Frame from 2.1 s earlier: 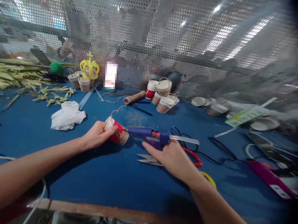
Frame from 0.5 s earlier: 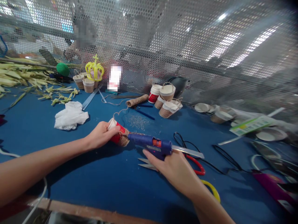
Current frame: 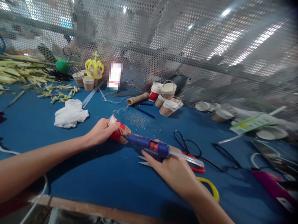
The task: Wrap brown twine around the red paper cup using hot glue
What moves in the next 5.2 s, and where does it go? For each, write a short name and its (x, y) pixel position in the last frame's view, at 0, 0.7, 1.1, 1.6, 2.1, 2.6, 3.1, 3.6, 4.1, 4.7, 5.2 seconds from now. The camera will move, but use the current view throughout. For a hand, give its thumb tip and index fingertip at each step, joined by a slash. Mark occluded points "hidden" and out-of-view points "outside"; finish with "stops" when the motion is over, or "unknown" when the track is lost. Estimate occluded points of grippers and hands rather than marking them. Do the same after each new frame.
red paper cup partly wrapped in twine: (120, 131) (120, 132) (120, 133) (120, 135) (122, 137) (122, 139) (124, 143) (125, 144) (125, 143) (125, 143) (121, 129)
blue hot glue gun: (149, 146) (153, 140) (153, 134) (155, 121) (146, 119) hidden hidden hidden (158, 127) stops
brown twine strand: (117, 111) (117, 111) (117, 111) (117, 111) (117, 111) (134, 124) (139, 130) (138, 130) (137, 131) (137, 125) (131, 114)
left hand: (121, 125)/(123, 133) (121, 127)/(119, 137) (121, 128)/(113, 138) (120, 130)/(110, 139) (122, 133)/(110, 141) (125, 131)/(121, 140) (128, 138)/(125, 144) (128, 143)/(124, 149) (127, 145)/(123, 149) (126, 144)/(124, 149) (121, 121)/(126, 123)
right hand: (147, 149)/(145, 153) (153, 149)/(143, 145) (145, 140)/(153, 149) (154, 123)/(158, 130) (144, 118)/(146, 128) (136, 115)/(133, 117) (139, 125)/(138, 120) (136, 126)/(135, 122) (133, 128)/(131, 126) (131, 131)/(128, 128) (133, 127)/(135, 125)

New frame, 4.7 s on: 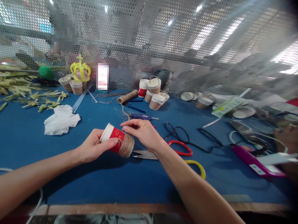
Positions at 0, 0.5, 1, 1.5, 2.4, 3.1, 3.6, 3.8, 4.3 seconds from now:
red paper cup partly wrapped in twine: (118, 140) (113, 128) (114, 128) (114, 128) (116, 129) (112, 133) (113, 136) (110, 131) (111, 131)
blue hot glue gun: (142, 118) (142, 118) (142, 118) (142, 118) (142, 118) (142, 118) (142, 118) (144, 118) (151, 106)
brown twine strand: (127, 121) (120, 112) (119, 111) (119, 111) (116, 113) (116, 115) (111, 113) stops
left hand: (119, 141)/(118, 146) (112, 120)/(117, 121) (113, 123)/(118, 122) (114, 123)/(118, 122) (116, 133)/(120, 131) (117, 128)/(119, 133) (117, 130)/(112, 137) (115, 128)/(108, 136) (114, 127)/(109, 134)
right hand: (122, 128)/(120, 126) (124, 124)/(126, 122) (122, 130)/(124, 122) (122, 131)/(124, 123) (128, 123)/(129, 118) (123, 127)/(116, 124) (128, 122)/(122, 121) (147, 120)/(148, 120) (148, 117)/(150, 117)

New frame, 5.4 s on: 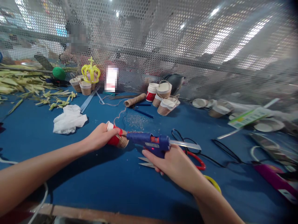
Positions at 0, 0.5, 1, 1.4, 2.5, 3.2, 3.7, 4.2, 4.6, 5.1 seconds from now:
blue hot glue gun: (150, 142) (150, 143) (147, 147) (150, 143) (150, 144) (153, 142) (152, 143) (151, 143) (149, 147) (148, 149)
left hand: (121, 131)/(122, 139) (121, 131)/(124, 138) (120, 130)/(123, 137) (123, 131)/(123, 139) (122, 132)/(122, 141) (121, 135)/(112, 143) (122, 133)/(116, 142) (123, 132)/(122, 139) stops
right hand: (144, 149)/(150, 159) (146, 151)/(149, 157) (146, 150)/(144, 155) (146, 148)/(144, 152) (150, 149)/(147, 153) (147, 148)/(158, 161) (146, 150)/(157, 161) (145, 150)/(156, 161) (146, 152)/(149, 158) (147, 152)/(145, 156)

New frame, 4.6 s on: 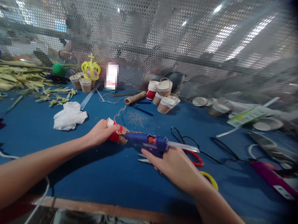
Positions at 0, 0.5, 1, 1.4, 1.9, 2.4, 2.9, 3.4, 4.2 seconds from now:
red paper cup partly wrapped in twine: (117, 132) (117, 132) (118, 132) (119, 133) (120, 134) (122, 139) (124, 143) stops
blue hot glue gun: (148, 142) (147, 144) (146, 144) (162, 126) (150, 121) stops
brown twine strand: (118, 113) (118, 113) (118, 113) (118, 113) (118, 113) (122, 118) (130, 127) (139, 131) (135, 131)
left hand: (120, 127)/(122, 134) (120, 127)/(121, 135) (121, 127)/(121, 135) (121, 128)/(111, 136) (122, 134)/(110, 142) (124, 139)/(111, 147) (126, 143)/(112, 148) (125, 135)/(118, 143) (125, 138)/(119, 146)
right hand: (145, 148)/(148, 154) (146, 148)/(144, 152) (145, 149)/(147, 155) (152, 135)/(156, 141) (149, 122)/(154, 129) unknown

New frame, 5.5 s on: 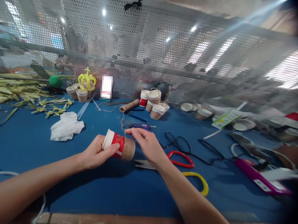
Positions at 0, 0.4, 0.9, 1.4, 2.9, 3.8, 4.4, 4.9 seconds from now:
red paper cup partly wrapped in twine: (120, 145) (117, 139) (117, 137) (115, 140) (114, 140) stops
blue hot glue gun: (143, 127) (143, 127) (143, 127) (143, 127) (151, 129) (139, 146) (137, 148) (140, 143)
brown twine strand: (124, 126) (121, 121) (122, 120) (119, 121) (116, 122) stops
left hand: (119, 145)/(112, 156) (119, 137)/(122, 143) (116, 127)/(122, 131) (121, 137)/(121, 140) (115, 136)/(116, 140) (117, 134)/(121, 136) (117, 135)/(122, 135) (117, 137)/(122, 140)
right hand: (131, 130)/(125, 134) (126, 134)/(121, 134) (124, 141)/(125, 127) (117, 152)/(117, 132) (143, 137)/(146, 141) (137, 150)/(137, 154) (137, 153)/(139, 157) (139, 147)/(136, 151)

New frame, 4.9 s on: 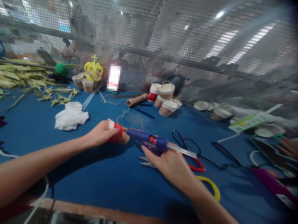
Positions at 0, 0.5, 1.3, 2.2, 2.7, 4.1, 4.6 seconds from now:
blue hot glue gun: (149, 140) (150, 138) (147, 143) (147, 145) (151, 140) (157, 137) (157, 123)
right hand: (146, 144)/(142, 148) (149, 147)/(142, 146) (145, 148)/(148, 155) (145, 150)/(147, 156) (152, 149)/(142, 147) (149, 145)/(152, 149) (155, 125)/(156, 132)

